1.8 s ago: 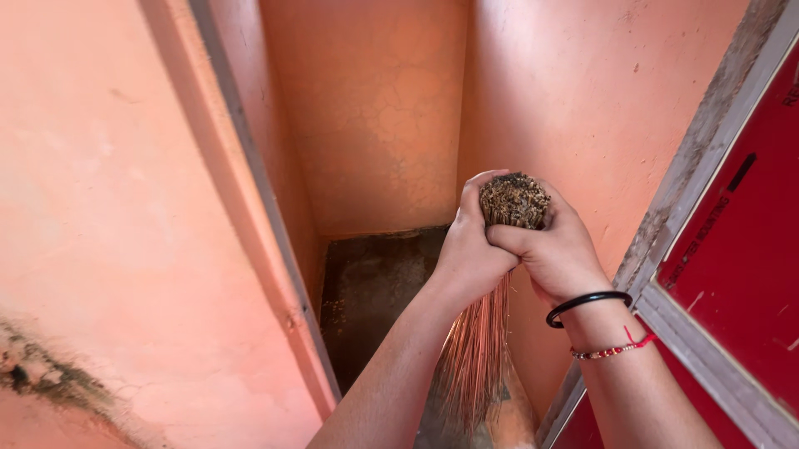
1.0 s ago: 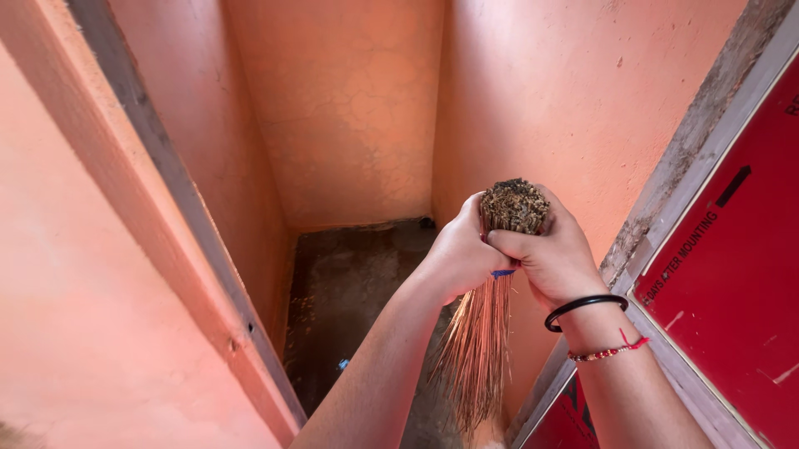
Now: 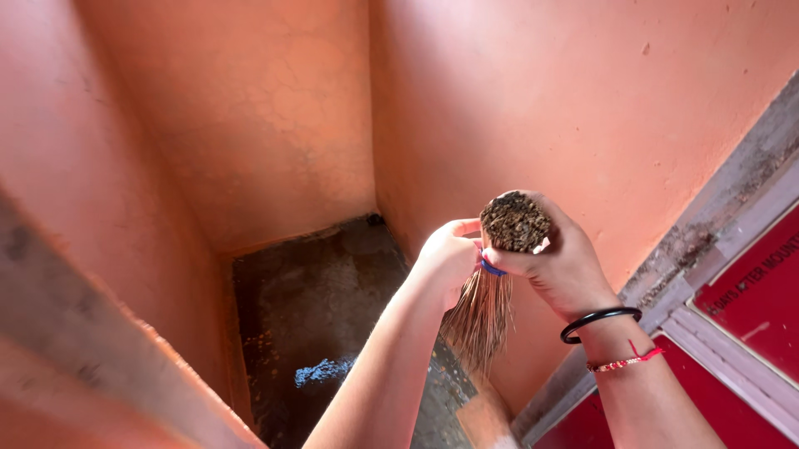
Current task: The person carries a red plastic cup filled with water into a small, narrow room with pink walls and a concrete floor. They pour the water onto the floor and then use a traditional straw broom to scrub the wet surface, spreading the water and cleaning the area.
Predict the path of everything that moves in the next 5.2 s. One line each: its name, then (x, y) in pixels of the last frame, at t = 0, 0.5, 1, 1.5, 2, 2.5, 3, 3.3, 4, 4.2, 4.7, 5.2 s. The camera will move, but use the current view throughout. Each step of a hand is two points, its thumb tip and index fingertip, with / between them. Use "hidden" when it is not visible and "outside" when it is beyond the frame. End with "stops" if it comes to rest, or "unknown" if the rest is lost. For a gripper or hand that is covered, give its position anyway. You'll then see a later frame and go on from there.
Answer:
straw broom: (493, 274) (518, 289) (531, 328) (564, 375) (561, 429) (527, 429) (499, 440) outside outside outside outside outside
left hand: (479, 251)/(485, 226) (497, 233)/(538, 256) (524, 273)/(541, 281) (584, 337)/(589, 349) (585, 397)/(576, 409) (539, 393)/(539, 406) (522, 404)/(511, 432) (522, 416)/outside outside outside outside outside
right hand: (490, 255)/(499, 207) (505, 291)/(510, 239) (557, 298)/(527, 295) (586, 341)/(546, 390) (559, 393)/(535, 422) (528, 395)/(512, 411) (501, 404)/(485, 415) (498, 422)/(486, 432) outside outside outside outside

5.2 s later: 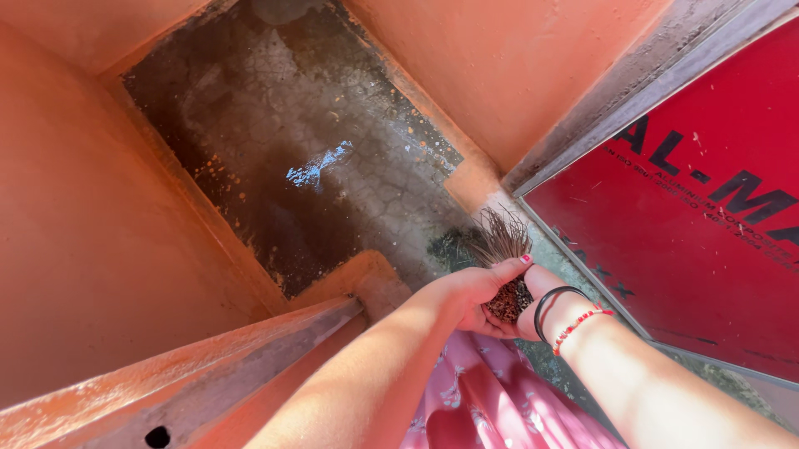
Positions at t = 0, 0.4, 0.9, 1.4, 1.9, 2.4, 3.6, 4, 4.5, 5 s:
straw broom: (508, 292) (492, 293) (492, 300) (532, 316) (575, 331) (548, 321) (480, 262) (521, 241) (587, 223) (582, 216)
left hand: (529, 259)/(532, 293) (508, 260)/(513, 293) (510, 266)/(516, 296) (553, 279)/(557, 312) (601, 295)/(607, 336) (574, 288)/(575, 325) (495, 231)/(494, 244) (532, 254)/(521, 227) (611, 240)/(582, 211) (613, 229)/(576, 203)
right hand: (502, 264)/(498, 273) (485, 265)/(479, 273) (475, 271)/(475, 282) (524, 281)/(515, 296) (576, 302)/(562, 312) (547, 292)/(538, 300) (479, 227)/(473, 238) (511, 216)/(499, 228) (575, 197)/(566, 212) (570, 188)/(564, 206)

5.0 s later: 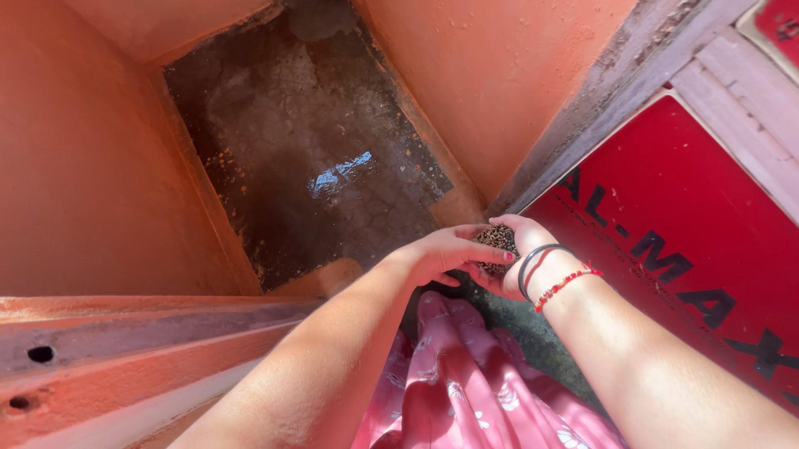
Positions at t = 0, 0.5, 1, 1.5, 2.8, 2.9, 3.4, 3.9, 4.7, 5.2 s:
straw broom: (497, 246) (448, 218) (404, 192) (386, 183) (476, 244) (474, 245) (429, 226) (386, 201) (376, 169) (426, 163)
left hand: (508, 259)/(499, 234) (451, 229)/(453, 211) (404, 203)/(408, 188) (387, 195)/(388, 178) (479, 260)/(486, 245) (478, 263)/(484, 245) (431, 243)/(439, 224) (387, 215)/(397, 199) (380, 183)/(379, 167) (432, 179)/(431, 165)
right hand: (493, 219)/(486, 235) (445, 198)/(442, 214) (397, 172)/(394, 187) (377, 162)/(376, 178) (477, 223)/(468, 239) (475, 225)/(466, 241) (426, 209)/(421, 226) (380, 182)/(379, 199) (370, 153)/(371, 167) (418, 147)/(420, 161)

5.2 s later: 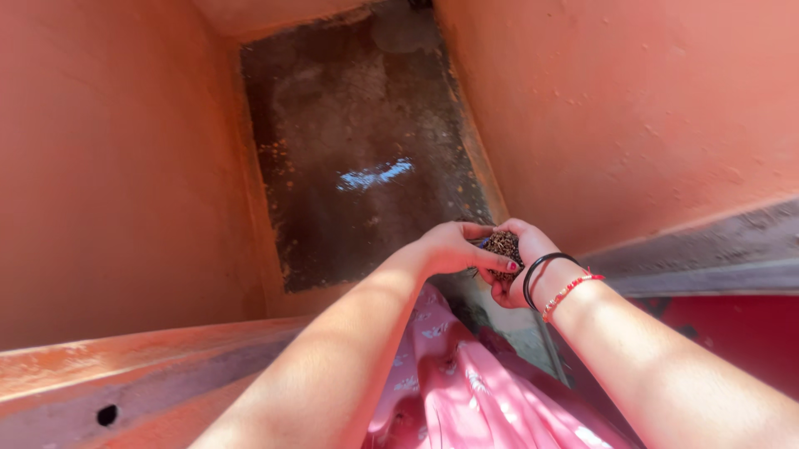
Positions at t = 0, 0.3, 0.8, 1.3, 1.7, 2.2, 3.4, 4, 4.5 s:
straw broom: (502, 248) (525, 265) (511, 282) (472, 264) (441, 252) (428, 244) (522, 274) (496, 263) (461, 251)
left hand: (508, 271)/(503, 247) (535, 288)/(528, 261) (517, 304)/(515, 283) (475, 284)/(477, 262) (446, 272)/(446, 249) (434, 264)/(434, 242) (530, 297)/(529, 275) (502, 282)/(502, 261) (464, 270)/(464, 248)
right hand: (497, 229)/(496, 244) (525, 244)/(523, 263) (509, 264)/(507, 281) (466, 247)/(465, 263) (436, 236)/(434, 252) (423, 226)/(420, 242) (521, 258)/(518, 278) (493, 247)/(491, 262) (456, 235)/(455, 251)

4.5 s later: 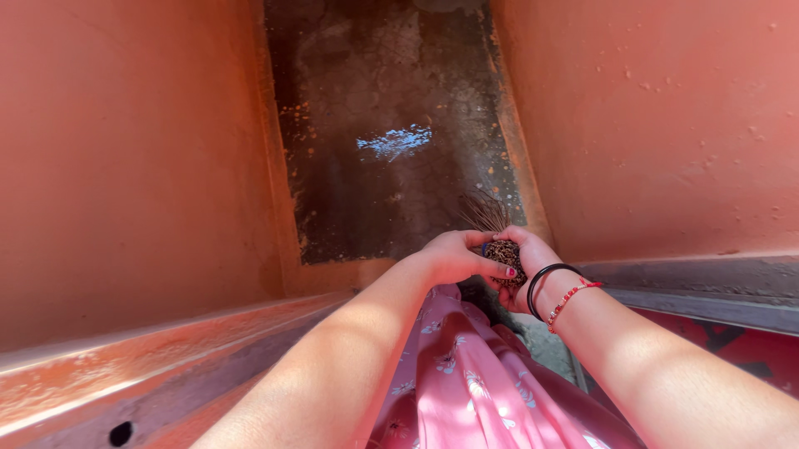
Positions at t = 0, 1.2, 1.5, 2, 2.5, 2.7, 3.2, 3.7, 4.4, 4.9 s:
straw broom: (502, 253) (511, 237) (561, 245) (597, 269) (577, 265) (562, 254) (523, 224) (488, 201) (518, 200) (584, 246)
left hand: (506, 276)/(505, 249) (520, 262)/(509, 231) (578, 274)/(552, 230) (623, 302)/(593, 260) (599, 291)/(573, 254) (580, 279)/(558, 244) (533, 247)/(529, 225) (500, 223)/(498, 201) (530, 222)/(522, 196) (602, 273)/(589, 243)
right hand: (498, 235)/(495, 252) (508, 214)/(505, 235) (558, 223)/(554, 243) (594, 250)/(592, 270) (579, 248)/(575, 271) (557, 235)/(557, 262) (518, 206)/(516, 223) (484, 184)/(483, 201) (517, 178)/(512, 195) (584, 225)/(576, 247)

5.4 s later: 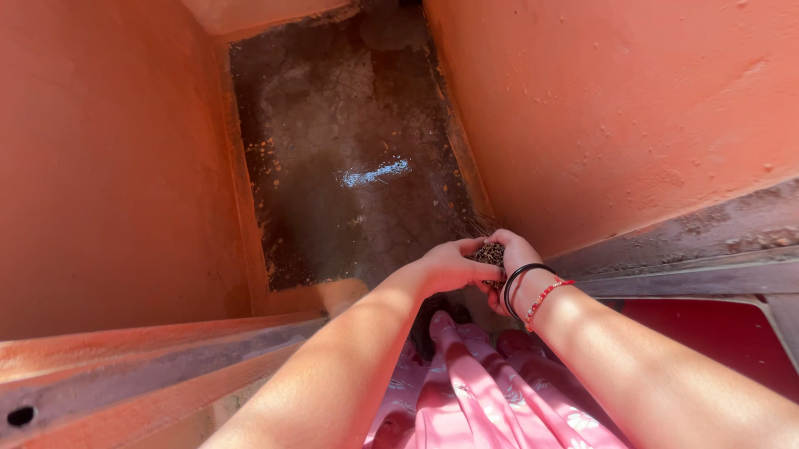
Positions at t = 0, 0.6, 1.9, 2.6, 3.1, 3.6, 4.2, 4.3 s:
straw broom: (489, 256) (451, 218) (415, 182) (475, 221) (458, 223) (413, 192) (382, 160) (382, 154)
left hand: (499, 277)/(499, 253) (454, 237)/(459, 221) (417, 198)/(417, 178) (479, 243)/(481, 220) (460, 243)/(464, 221) (414, 208)/(419, 189) (385, 172)/(386, 156) (386, 166)/(385, 149)
right hand: (490, 238)/(487, 258) (450, 202)/(445, 220) (415, 165)/(411, 180) (478, 206)/(472, 224) (460, 207)/(457, 224) (415, 179)/(413, 193) (381, 147)/(382, 160) (381, 140)/(382, 154)

